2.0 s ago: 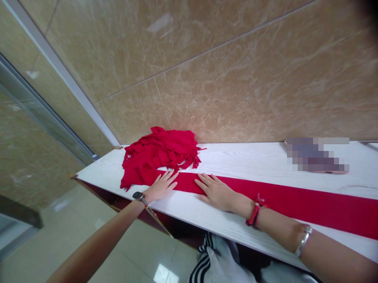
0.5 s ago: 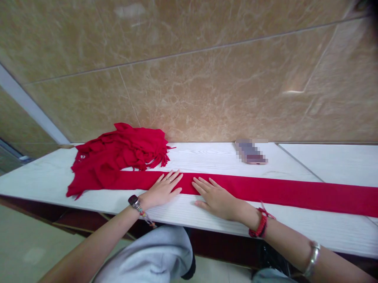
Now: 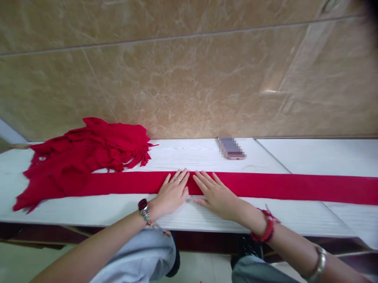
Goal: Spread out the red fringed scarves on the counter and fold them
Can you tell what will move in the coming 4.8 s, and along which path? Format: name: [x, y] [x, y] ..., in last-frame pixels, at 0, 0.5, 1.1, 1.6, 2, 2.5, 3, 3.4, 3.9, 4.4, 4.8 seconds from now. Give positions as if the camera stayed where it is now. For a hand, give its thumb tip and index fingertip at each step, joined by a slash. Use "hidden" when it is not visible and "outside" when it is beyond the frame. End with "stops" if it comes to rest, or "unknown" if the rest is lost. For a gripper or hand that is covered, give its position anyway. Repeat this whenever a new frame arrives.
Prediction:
left hand: [186, 187]/[189, 174] [185, 186]/[187, 173] [245, 191]/[247, 178] [254, 192]/[260, 182] [226, 187]/[239, 185] [216, 187]/[232, 184] [215, 185]/[231, 182] [215, 186]/[231, 183] [214, 188]/[236, 189] [214, 191]/[239, 190] [225, 199]/[240, 198]
right hand: [192, 201]/[192, 179] [266, 193]/[264, 172] [299, 184]/[291, 170] [374, 178]/[359, 172] [274, 191]/[261, 181] [282, 194]/[265, 185] [280, 193]/[265, 186] [280, 191]/[265, 185] [289, 196]/[274, 190] [295, 199]/[278, 191] [293, 197]/[273, 190]

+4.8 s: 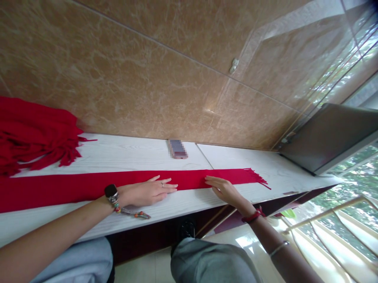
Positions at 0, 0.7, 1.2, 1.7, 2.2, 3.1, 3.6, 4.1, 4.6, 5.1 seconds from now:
left hand: [167, 195]/[179, 192] [161, 193]/[175, 189] [157, 194]/[172, 188] [108, 209]/[129, 196] [90, 203]/[104, 188] [136, 203]/[142, 185] [123, 193]/[126, 175] [110, 194]/[112, 176] outside [81, 193]/[87, 174]
right hand: [212, 186]/[202, 182] [203, 180]/[199, 171] [203, 177]/[201, 167] [159, 185]/[156, 173] [159, 186]/[157, 174] [154, 189]/[151, 176] [152, 189]/[151, 175] [124, 187]/[123, 173] [123, 194]/[120, 180] [122, 196]/[120, 180]

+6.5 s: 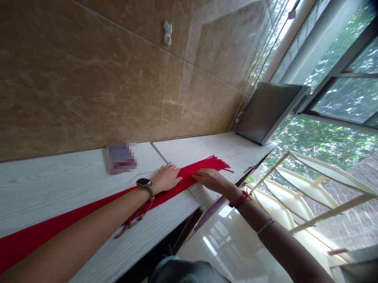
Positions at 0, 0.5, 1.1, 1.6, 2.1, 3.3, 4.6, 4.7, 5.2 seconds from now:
long red fringed scarf: [112, 204] [114, 207] [109, 213] [98, 225] [117, 212] [120, 209] [116, 207] [113, 207] [114, 204]
left hand: [182, 177]/[181, 171] [192, 165]/[190, 164] [180, 147]/[182, 143] [179, 122]/[182, 119] [187, 177]/[186, 170] [178, 162]/[178, 156] [174, 172]/[169, 158] [170, 190]/[169, 171] [167, 191]/[174, 184]
right hand: [197, 179]/[195, 181] [197, 179]/[194, 179] [192, 162]/[181, 157] [192, 139]/[177, 136] [206, 177]/[197, 170] [202, 168]/[197, 163] [206, 178]/[199, 171] [207, 175]/[201, 169] [197, 168]/[192, 159]

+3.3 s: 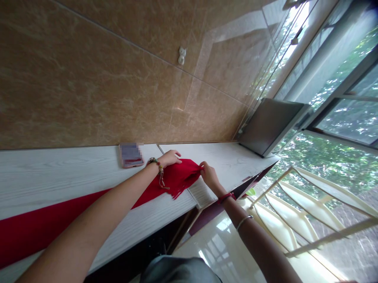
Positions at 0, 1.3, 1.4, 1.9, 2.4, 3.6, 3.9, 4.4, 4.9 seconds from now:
left hand: [181, 163]/[182, 158] [177, 171]/[173, 159] [172, 187]/[172, 170] [169, 188]/[175, 183] [170, 192]/[177, 184] [166, 195]/[175, 190] [169, 189]/[175, 186] [192, 170]/[191, 167] [200, 166]/[198, 166]
right hand: [203, 172]/[198, 167] [206, 181]/[199, 175] [207, 179]/[201, 173] [197, 171]/[194, 163] [218, 169]/[215, 163] [214, 178]/[202, 173] [202, 180]/[199, 182] [203, 178]/[202, 180] [205, 175]/[204, 179]

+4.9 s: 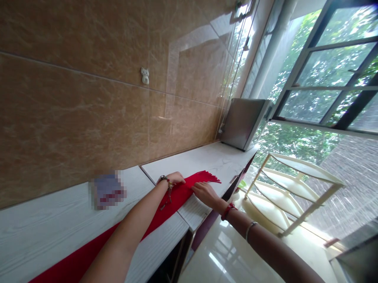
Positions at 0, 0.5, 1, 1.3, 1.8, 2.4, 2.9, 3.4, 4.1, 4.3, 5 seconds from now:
long red fringed scarf: [106, 240] [106, 244] [108, 242] [108, 243] [112, 243] [120, 244] [111, 239] [111, 238] stops
left hand: [188, 181]/[186, 180] [185, 160]/[185, 155] [186, 183]/[192, 172] [187, 182]/[192, 176] [190, 173]/[188, 170] [184, 178]/[187, 175] [184, 186]/[183, 178] [188, 201]/[188, 190] [167, 211]/[181, 199] [159, 214]/[175, 200] [167, 201]/[179, 192]
right hand: [194, 190]/[194, 193] [197, 172]/[194, 170] [200, 184]/[196, 181] [197, 184]/[195, 179] [194, 183]/[193, 180] [193, 172]/[193, 171] [196, 183]/[196, 178] [194, 184]/[191, 178] [199, 189]/[195, 188] stops

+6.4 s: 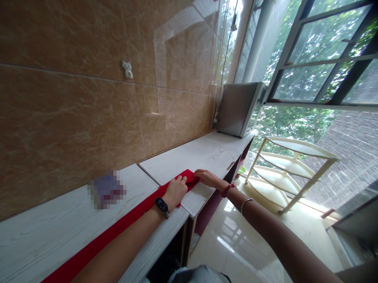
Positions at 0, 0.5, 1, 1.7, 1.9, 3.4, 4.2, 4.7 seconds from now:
long red fringed scarf: [112, 236] [114, 236] [114, 236] [115, 234] [113, 242] [113, 242] [113, 242] [117, 244]
left hand: [185, 187]/[187, 188] [189, 184]/[192, 184] [189, 183]/[191, 181] [188, 189]/[194, 184] [188, 193]/[191, 184] [167, 221]/[168, 205] [123, 233]/[129, 217] [130, 221]/[132, 219]
right hand: [200, 178]/[191, 179] [199, 178]/[192, 179] [198, 177]/[192, 180] [200, 179]/[193, 178] [200, 175]/[191, 174] [166, 186]/[164, 183] unknown

